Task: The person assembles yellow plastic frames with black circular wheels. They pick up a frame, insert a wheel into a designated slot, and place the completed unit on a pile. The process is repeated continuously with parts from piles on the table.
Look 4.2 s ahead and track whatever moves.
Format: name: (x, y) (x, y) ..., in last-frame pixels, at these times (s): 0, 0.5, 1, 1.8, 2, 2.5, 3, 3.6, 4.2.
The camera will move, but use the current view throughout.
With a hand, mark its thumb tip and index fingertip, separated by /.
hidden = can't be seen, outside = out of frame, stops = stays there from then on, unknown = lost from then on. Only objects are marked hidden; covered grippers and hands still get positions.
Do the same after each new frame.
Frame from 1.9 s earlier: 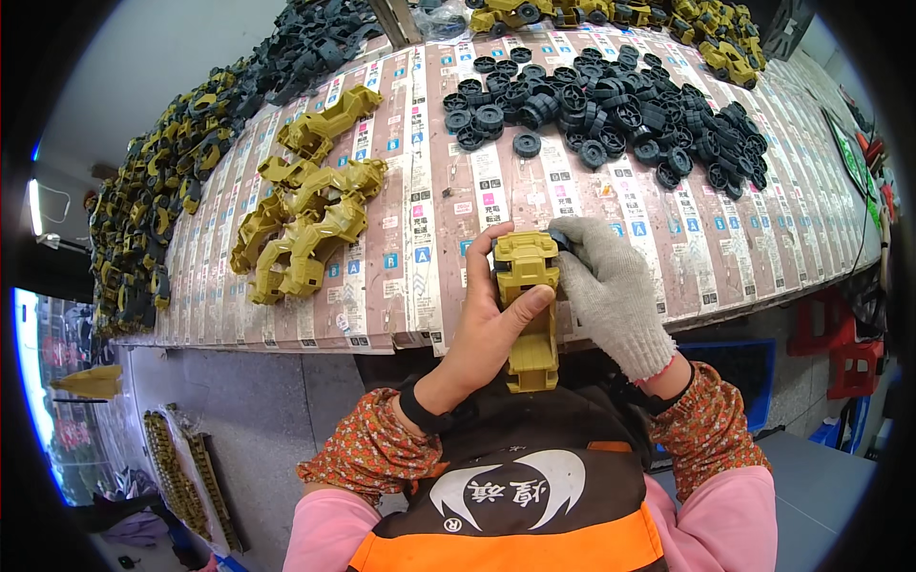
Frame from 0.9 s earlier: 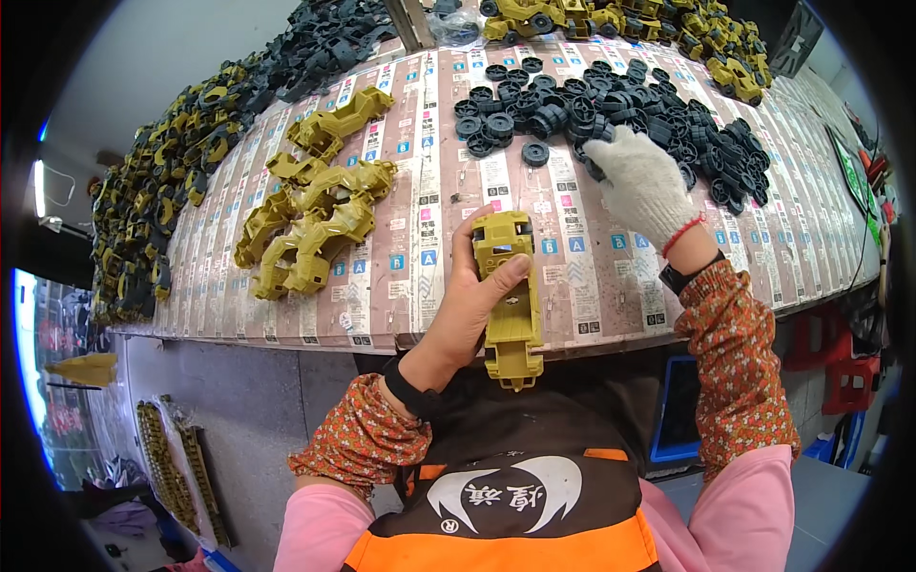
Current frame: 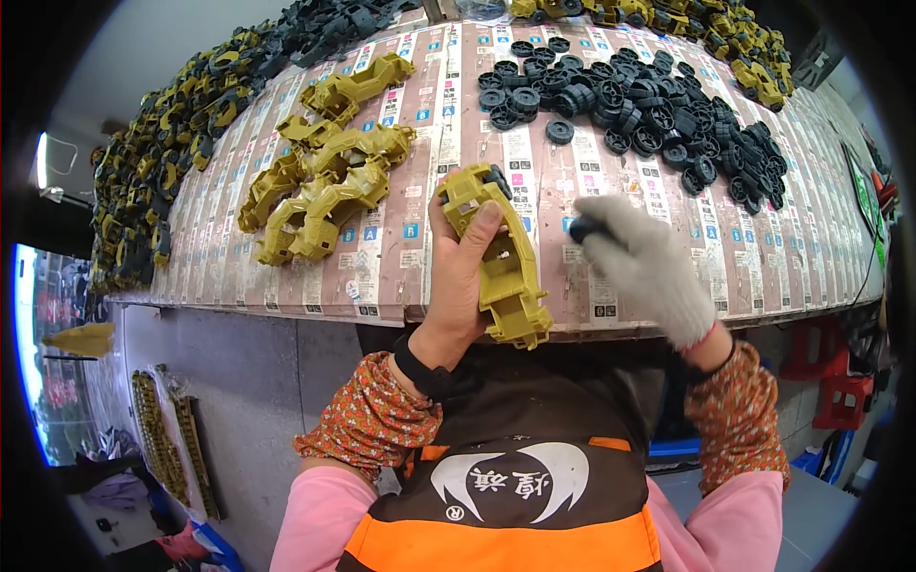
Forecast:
yellow toy car frame: (495, 255) (498, 251) (536, 263) (566, 40) outside hidden hidden hidden hidden
yellow toy car frame: (366, 146) (366, 146) (366, 146) (366, 146) (366, 146) (362, 145) (314, 109) (480, 265) (523, 280)
black plastic wheel: (584, 229) (554, 287) (567, 299) hidden hidden hidden hidden hidden hidden
black plastic wheel: (560, 130) (560, 130) (560, 130) (560, 130) (560, 130) (560, 130) (560, 130) (536, 196) (559, 237)
left hand: (494, 207)/(473, 182) (515, 217)/(446, 163) (561, 250)/(501, 170) (336, 172)/(345, 153) (296, 171)/(294, 153) (360, 164)/(371, 128) (300, 87)/(329, 61) (457, 208)/(492, 206) (541, 265)/(515, 210)
right hand: (595, 237)/(588, 211) (570, 308)/(560, 271) (573, 326)/(560, 290) (580, 36)/(576, 49) outside (602, 128)/(595, 99) (578, 124)/(576, 116) (549, 210)/(533, 179) (565, 258)/(562, 217)

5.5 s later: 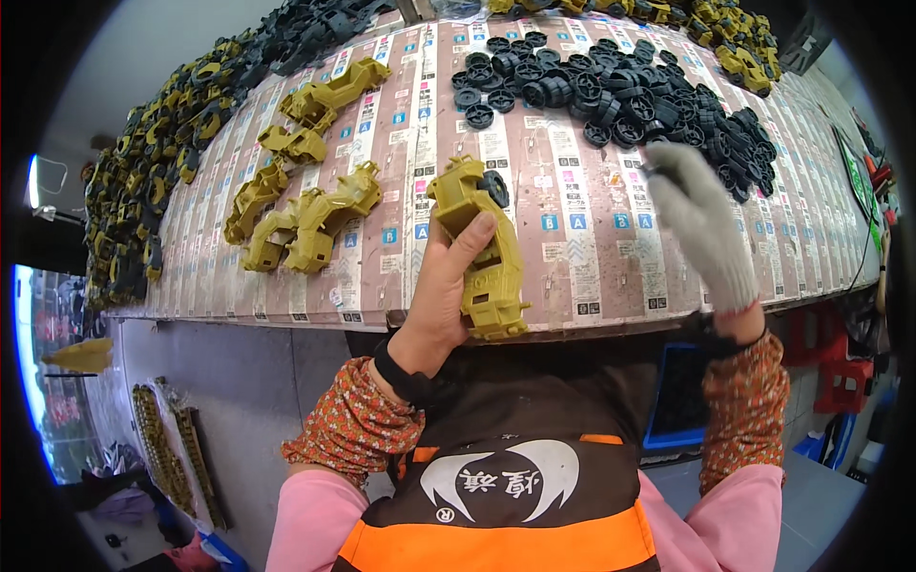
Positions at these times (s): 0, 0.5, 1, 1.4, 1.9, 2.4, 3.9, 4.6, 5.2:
yellow toy car frame: (479, 250) (474, 246) (513, 262) (531, 300) (515, 238) (504, 270) (535, 298) (483, 257) (479, 255)
black plastic wheel: (495, 189) (487, 180) (498, 222) (506, 257) (515, 299) (483, 322) hidden hidden hidden
black plastic wheel: (651, 172) (539, 289) (511, 254) (488, 225) (457, 189) (467, 210) (509, 234) (463, 216) (422, 201)
black plastic wheel: hidden (678, 169) (678, 169) (678, 169) (678, 169) (677, 167) (577, 240) (480, 173) (476, 177)
black plastic wheel: hidden hidden hidden hidden hidden hidden hidden (570, 235) (536, 286)
left hand: (484, 215)/(482, 197) (496, 222)/(467, 196) (551, 287)/(472, 207) (556, 301)/(546, 209) (491, 195)/(495, 169) (499, 214)/(501, 197) (561, 273)/(529, 194) (480, 208)/(447, 167) (488, 218)/(425, 161)
right hand: (654, 179)/(649, 157) (552, 306)/(534, 279) (545, 342)/(531, 287) (576, 263)/(570, 212) (582, 291)/(580, 276) (674, 163)/(689, 157) (631, 173)/(623, 163) (579, 242)/(563, 226) (546, 301)/(534, 265)

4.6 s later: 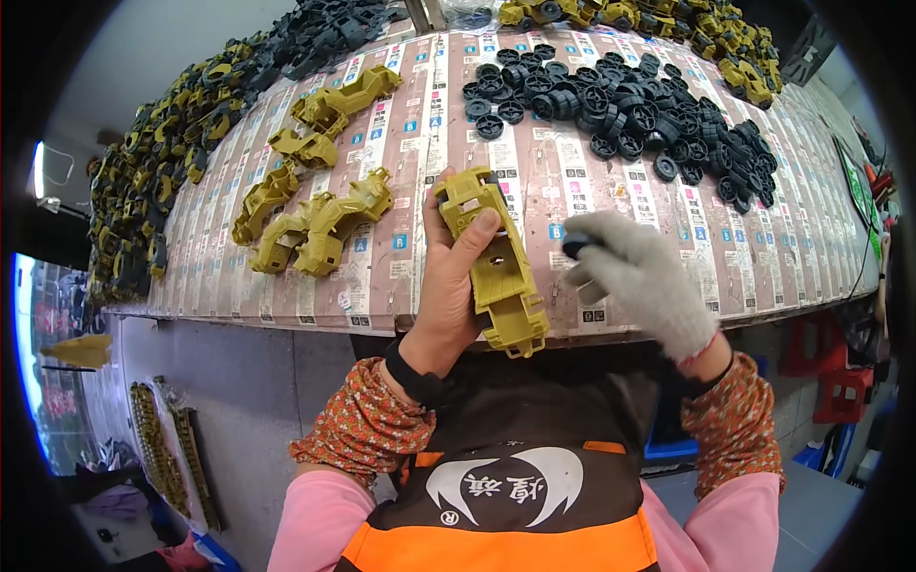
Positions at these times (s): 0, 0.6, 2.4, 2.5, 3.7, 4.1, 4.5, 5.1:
yellow toy car frame: (341, 217) (341, 217) (342, 212) (345, 213) (482, 270) (496, 283) (515, 294) (503, 272)
black plastic wheel: (476, 223) (436, 208) hidden hidden hidden hidden hidden hidden
black plastic wheel: (577, 245) (544, 293) hidden hidden hidden hidden hidden hidden
black plastic wheel: hidden hidden (589, 131) (598, 139) (544, 215) (533, 230) (553, 259) (530, 222)
left hand: (492, 216)/(459, 176) (500, 225)/(439, 168) (374, 218)/(358, 174) (381, 219)/(366, 175) (444, 205)/(504, 226) (488, 234)/(490, 211) (543, 286)/(504, 224) (493, 218)/(501, 196)
right hand: (586, 251)/(571, 235) (553, 308)/(542, 273) (593, 128)/(587, 115) (602, 132)/(597, 117) (552, 216)/(542, 197) (537, 250)/(535, 218) (554, 275)/(549, 250) (671, 162)/(676, 158)

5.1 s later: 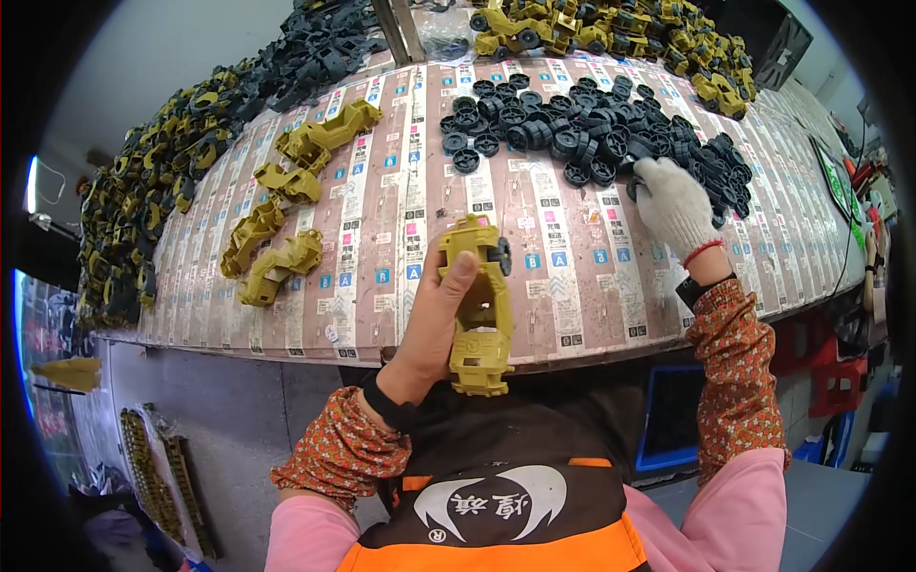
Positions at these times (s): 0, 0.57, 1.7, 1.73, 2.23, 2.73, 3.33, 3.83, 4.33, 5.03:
yellow toy car frame: (478, 305) (459, 299) (484, 305) (487, 306) (484, 349) (481, 271) (479, 303) (499, 324) (514, 333) (492, 317)
black plastic wheel: (502, 256) (468, 239) hidden hidden hidden (497, 326) hidden hidden hidden hidden
black plastic wheel: (638, 189) (523, 305) hidden hidden hidden (418, 241) (443, 244) (472, 269) (495, 285) (471, 253)
black plastic wheel: hidden hidden hidden hidden hidden hidden (644, 178) (536, 260) (551, 292) (517, 252)
left hand: (466, 254)/(474, 232) (414, 238)/(467, 243) (511, 333)/(439, 238) (516, 337)/(442, 239) (517, 304)/(508, 253) (454, 252)/(464, 217) (480, 262)/(472, 236) (514, 295)/(488, 247) (540, 329)/(506, 255) (504, 273)/(487, 238)
right hand: (640, 184)/(645, 179) (542, 301)/(523, 279) (528, 369)/(502, 334) (529, 368)/(501, 335) (529, 322)/(522, 262) (561, 308)/(552, 289) (641, 188)/(641, 175) (537, 274)/(537, 249) (554, 305)/(552, 289) (629, 188)/(645, 183)

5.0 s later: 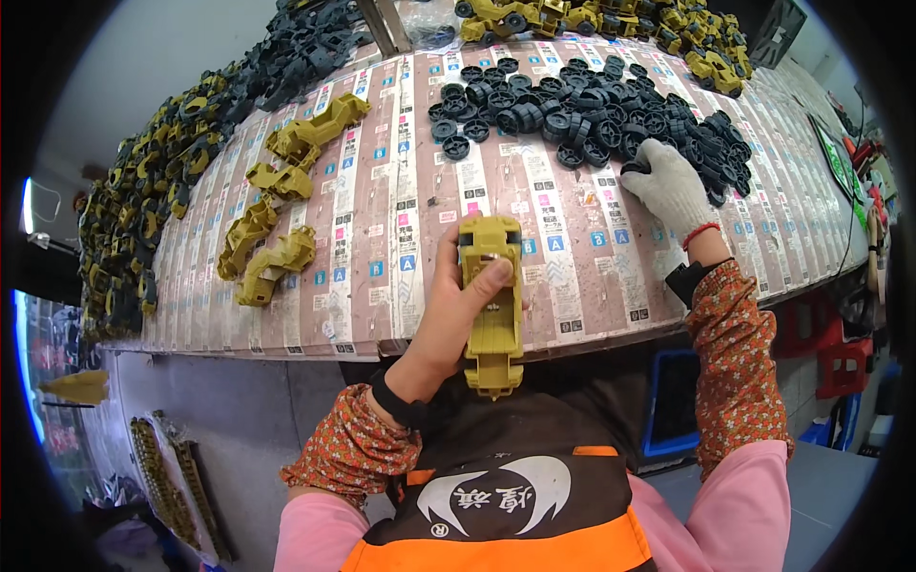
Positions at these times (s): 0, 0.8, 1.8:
yellow toy car frame: (491, 305) (456, 281) (441, 142)
black plastic wheel: (465, 240) (402, 233) hidden
black plastic wheel: (515, 237) (455, 208) hidden
black plastic wheel: (634, 172) (502, 314) hidden
left hand: (502, 259)/(484, 225) (456, 241)/(413, 198) (380, 200)/(335, 171)
right hand: (630, 170)/(645, 164) (529, 330)/(520, 299) (452, 184)/(474, 181)

